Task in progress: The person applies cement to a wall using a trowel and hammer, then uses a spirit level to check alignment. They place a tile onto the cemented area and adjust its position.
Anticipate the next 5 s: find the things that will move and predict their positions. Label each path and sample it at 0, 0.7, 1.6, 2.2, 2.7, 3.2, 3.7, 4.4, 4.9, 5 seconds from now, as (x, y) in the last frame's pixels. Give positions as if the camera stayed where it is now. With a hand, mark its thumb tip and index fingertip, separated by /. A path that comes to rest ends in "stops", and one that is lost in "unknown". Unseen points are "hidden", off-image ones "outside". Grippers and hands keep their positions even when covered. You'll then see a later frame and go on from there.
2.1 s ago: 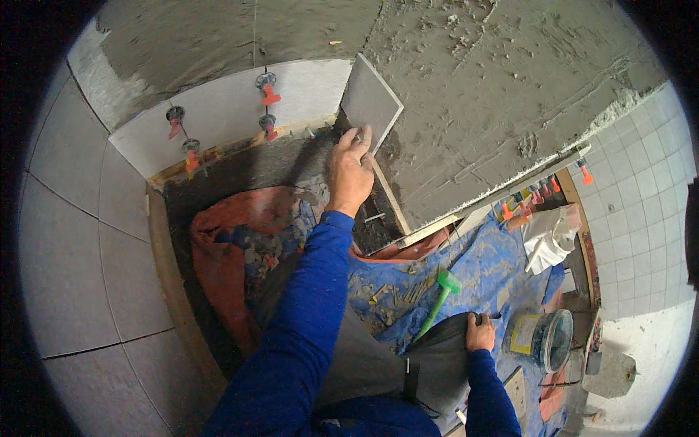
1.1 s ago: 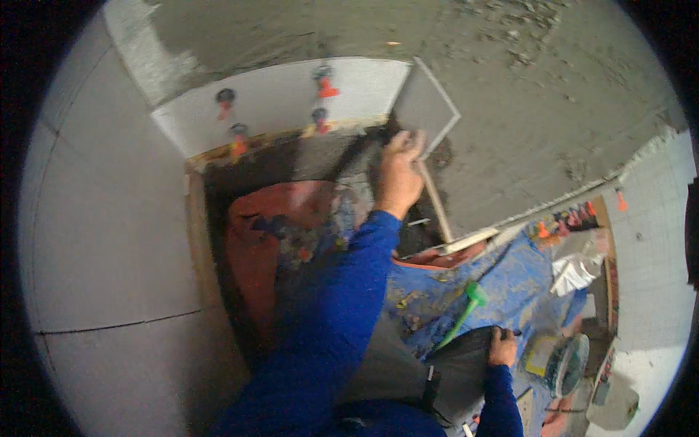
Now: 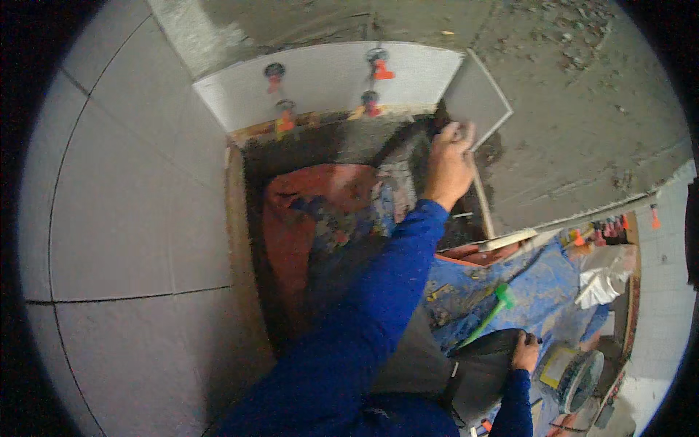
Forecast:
small grey tile: (476, 97) (477, 97) (474, 100) (471, 96) (480, 107) (495, 134) stops
left hand: (466, 154)/(471, 126) (470, 157)/(472, 126) (471, 157)/(471, 128) (467, 151)/(469, 127) (490, 163)/(475, 137) (493, 185)/(482, 149) (492, 187)/(478, 143) (501, 195)/(482, 122) (515, 186)/(490, 128) (524, 191)/(497, 136)
right hand: (521, 332)/(528, 335) (523, 333)/(531, 334) (517, 243)/(525, 218) (499, 104)/(502, 103) (511, 121)/(514, 121) (548, 177)/(558, 176) (501, 338)/(530, 334) (510, 338)/(533, 338) (510, 339)/(533, 339) unknown

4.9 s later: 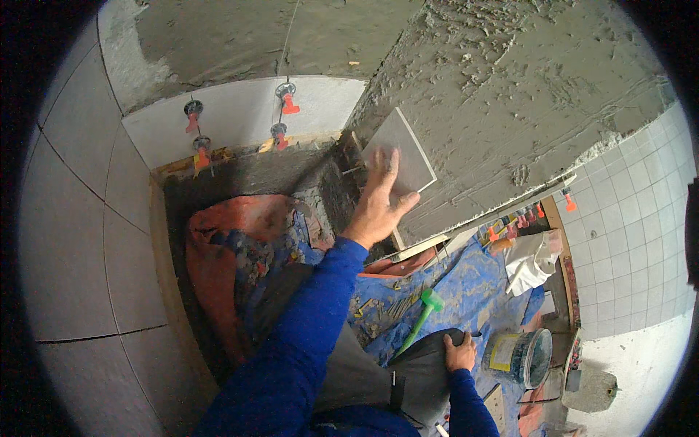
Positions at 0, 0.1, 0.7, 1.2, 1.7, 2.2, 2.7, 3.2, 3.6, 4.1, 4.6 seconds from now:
small grey tile: (401, 153) (399, 155) (399, 154) (400, 154) (400, 157) (396, 159) (400, 159) (398, 158) (398, 158) (388, 148) (381, 133)
left hand: (419, 198)/(392, 148) (429, 202)/(398, 155) (406, 176)/(401, 157) (408, 178)/(397, 154) (408, 201)/(396, 152) (399, 199)/(390, 152) (404, 202)/(393, 151) (398, 207)/(382, 146) (394, 211)/(369, 135) (388, 197)/(362, 124) (382, 184)/(356, 115)

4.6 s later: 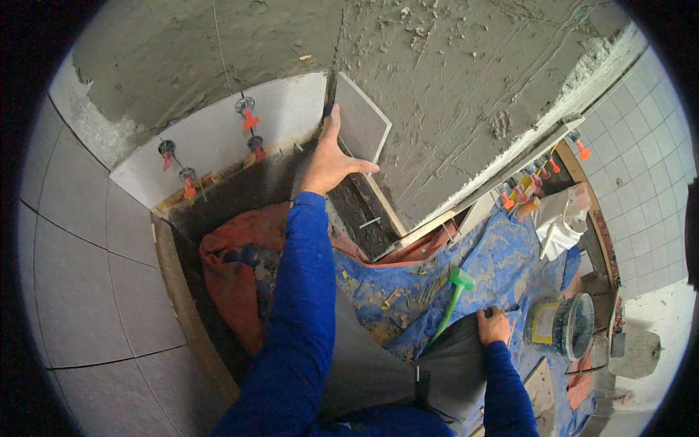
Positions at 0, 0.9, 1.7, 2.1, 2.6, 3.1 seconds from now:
left hand: (373, 170)/(332, 108) (365, 168)/(324, 107) (366, 167)/(328, 109) (373, 165)/(334, 111) (379, 166)/(338, 128) (377, 167)/(340, 127)
right hand: (481, 311)/(489, 311) (476, 309)/(487, 307) (480, 315)/(489, 313) (483, 311)/(492, 306) (384, 140)/(379, 113) (381, 124)/(372, 106)

